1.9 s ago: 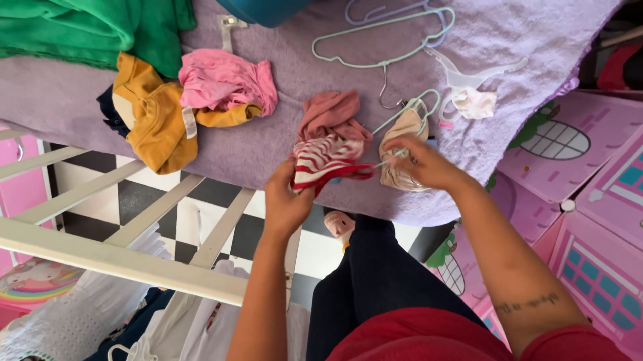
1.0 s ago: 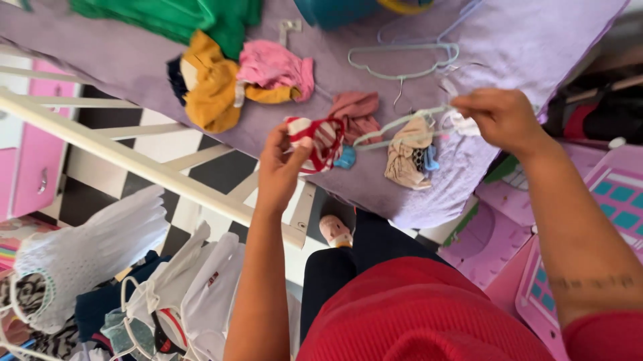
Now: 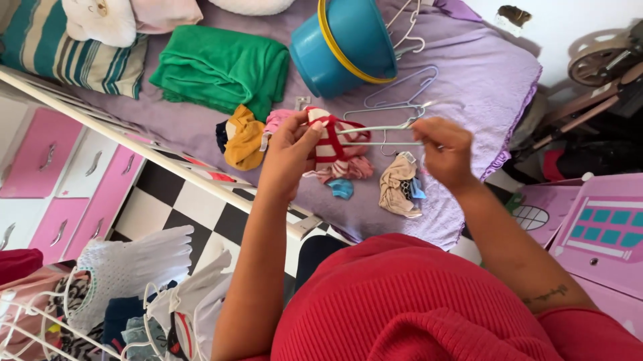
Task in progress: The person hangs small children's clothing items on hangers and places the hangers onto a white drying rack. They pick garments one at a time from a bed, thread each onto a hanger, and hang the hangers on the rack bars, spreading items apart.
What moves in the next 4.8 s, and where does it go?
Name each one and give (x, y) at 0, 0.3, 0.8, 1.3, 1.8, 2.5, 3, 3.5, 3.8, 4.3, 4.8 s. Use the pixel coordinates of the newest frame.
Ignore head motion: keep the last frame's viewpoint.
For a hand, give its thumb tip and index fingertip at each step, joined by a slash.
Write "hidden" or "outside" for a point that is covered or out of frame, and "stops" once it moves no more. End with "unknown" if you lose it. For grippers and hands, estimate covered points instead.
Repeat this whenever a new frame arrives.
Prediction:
red and white striped garment: (334, 140) (342, 142) (327, 159) (325, 171) (341, 157) (281, 209) (247, 334) outside (249, 312) (216, 331) outside
mint green hanger with metal hook: (387, 134) (382, 141) (380, 111) (378, 119) (345, 136) (264, 202) (240, 329) outside (233, 316) (211, 319) hidden
small white garment with label on hanger: hidden hidden hidden hidden hidden hidden hidden outside outside (272, 348) (275, 354)
left hand: (319, 127)/(321, 115) (341, 127)/(329, 110) (311, 132)/(300, 116) (309, 146)/(302, 136) (291, 158)/(281, 151) (239, 234)/(232, 234) outside/(222, 358) outside (252, 358)/outside (267, 318)/(262, 320) (271, 319)/(268, 316)
right hand: (419, 130)/(410, 128) (396, 138)/(392, 131) (391, 150)/(373, 158) (365, 141)/(351, 141) (400, 117)/(393, 100) (296, 168)/(289, 154) (266, 303)/(245, 305) (261, 339)/(254, 347) (238, 292)/(233, 299) (209, 307)/(208, 316) outside

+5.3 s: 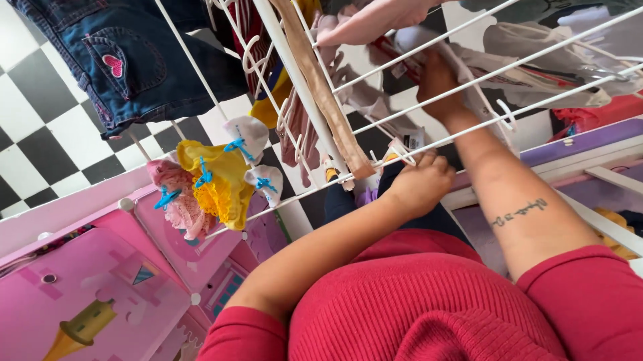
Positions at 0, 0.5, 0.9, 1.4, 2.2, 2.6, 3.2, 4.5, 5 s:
red and white striped garment: (397, 55) (418, 61) (447, 62) (448, 75) (443, 82) (467, 68) (498, 54) (556, 30) (552, 44)
mint green hanger with metal hook: hidden hidden (453, 65) (447, 58) (441, 73) (456, 65) (491, 48) (552, 21) (553, 26)
white shirt with small red emblem on hanger: (472, 85) (472, 85) (496, 81) (504, 97) (483, 95) (511, 137) (476, 100) stops
white knit dress on hanger: (563, 50) (563, 50) (563, 50) (563, 50) (563, 50) (563, 50) (572, 76) hidden hidden
small white garment with label on hanger: (392, 135) (404, 141) stops
left hand: (441, 186)/(445, 176) (418, 41)/(428, 12) (432, 44)/(442, 30) (442, 50)/(434, 42) (436, 54)/(419, 51) (446, 48)/(430, 45) (470, 39)/(459, 39) outside outside/(531, 0)
right hand: (418, 75)/(409, 56) (427, 64)/(419, 50) (461, 71)/(475, 47) (500, 138)/(503, 128) (511, 149)/(531, 127) (573, 145)/(557, 124) (543, 99)/(570, 90) unknown

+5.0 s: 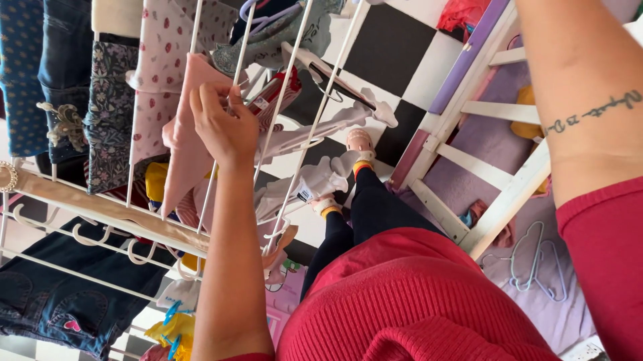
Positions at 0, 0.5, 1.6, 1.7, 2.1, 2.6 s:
red and white striped garment: (275, 95) (268, 93) (290, 82) (281, 93) (275, 87) (285, 81)
mint green hanger with metal hook: (263, 88) (261, 83) (272, 85) (268, 88) (264, 79) (271, 74)
white printed shirt with red and black trim on hanger: (340, 85) (340, 85) (363, 44) (356, 37) (360, 40) (362, 32)
left hand: (234, 89)/(229, 96) (236, 87)/(230, 97) (276, 105)/(273, 104) (250, 107)/(245, 104) (243, 80)/(236, 83) (236, 85)/(215, 71)

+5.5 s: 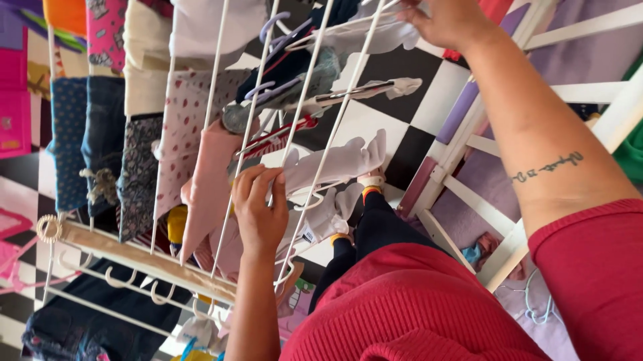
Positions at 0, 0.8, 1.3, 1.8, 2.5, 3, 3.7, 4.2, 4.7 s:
red and white striped garment: (276, 137) (276, 137) (276, 137) (276, 137) (276, 137) (269, 140) (267, 133) (280, 111) (279, 112)
mint green hanger with metal hook: (271, 135) (271, 135) (271, 135) (271, 135) (271, 135) (265, 137) (258, 128) (273, 108) (270, 107)
white shirt with small red emblem on hanger: (332, 164) (332, 164) (332, 164) (332, 164) (332, 164) (332, 164) (321, 170) (336, 120) (333, 112)
white printed shirt with red and black trim on hanger: (362, 93) (362, 93) (362, 93) (352, 88) (356, 68) (371, 62) stops
grey-green garment on purple hanger: (286, 95) (286, 95) (286, 95) (299, 65) (304, 52) (289, 53) stops
navy garment on purple hanger: (286, 62) (293, 37) (260, 43) stops
left hand: (279, 175)/(276, 171) outside (251, 63)/(245, 58) (256, 39)/(257, 32) (255, 50)/(246, 27) (243, 152)/(238, 144) (233, 148)/(234, 141) (236, 111)/(247, 101) (230, 141)/(243, 122)

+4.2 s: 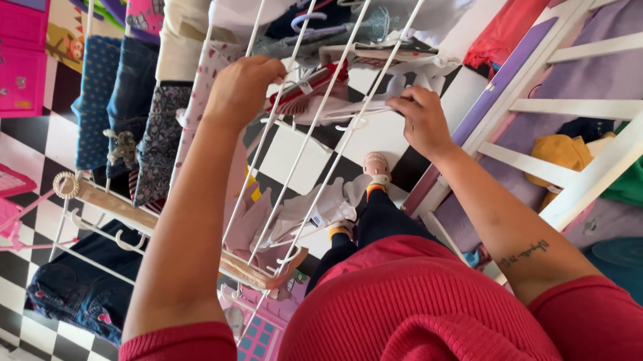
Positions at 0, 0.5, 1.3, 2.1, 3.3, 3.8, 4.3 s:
mint green hanger with metal hook: (304, 84) (298, 85) (292, 79) (303, 79) (303, 79) hidden hidden
white shirt with small red emblem on hanger: (357, 108) (355, 100) (350, 114) (354, 101) (365, 92) stops
small white garment with label on hanger: (316, 209) (316, 209) (316, 209) (316, 209) (296, 215) (356, 201) (356, 201)
left hand: (268, 83)/(280, 75) (255, 115)/(270, 97) (264, 122)/(276, 116) (233, 125)/(239, 116) (276, 262)/(273, 254) (392, 266)/(398, 246) (487, 306)/(502, 307)
right hand: (405, 109)/(391, 104) (404, 100)/(386, 90) (400, 101)/(384, 94) (402, 100)/(394, 90) (326, 239)/(314, 225) (431, 247)/(440, 232) (471, 323)/(499, 322)

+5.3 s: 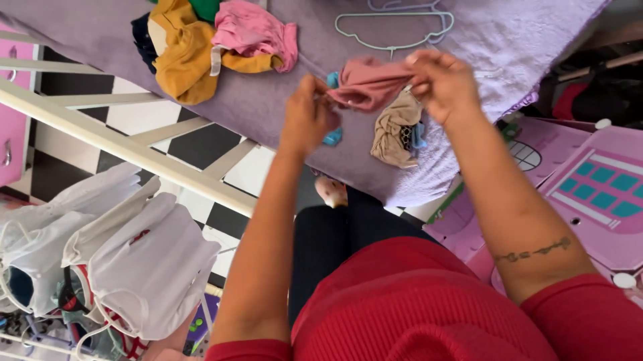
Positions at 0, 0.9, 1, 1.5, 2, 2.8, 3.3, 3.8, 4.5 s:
dusty pink garment: (370, 83) (300, 127) (309, 132) (310, 124) (328, 128) (395, 119) (355, 139) (321, 133) (326, 128)
mint green hanger with metal hook: (394, 32) (398, 41) (395, 36) (397, 38) (369, 57) (428, 49) (441, 83) (377, 178) (382, 156)
small blue sock: (333, 82) (346, 93) stops
left hand: (329, 97)/(324, 88) (302, 139)/(310, 109) (316, 145)/(312, 109) (338, 156)/(327, 109) (348, 200)/(357, 141) (338, 130)/(341, 130) (344, 150)/(345, 132) (346, 155)/(330, 129) (324, 154)/(324, 134)
right hand: (411, 64)/(415, 59) (372, 92)/(396, 68) (372, 95)/(386, 81) (378, 95)/(381, 91) (373, 107)/(380, 102) (447, 149)/(475, 151) (488, 159)/(487, 175) (411, 204)/(421, 217) (416, 140)/(402, 135)

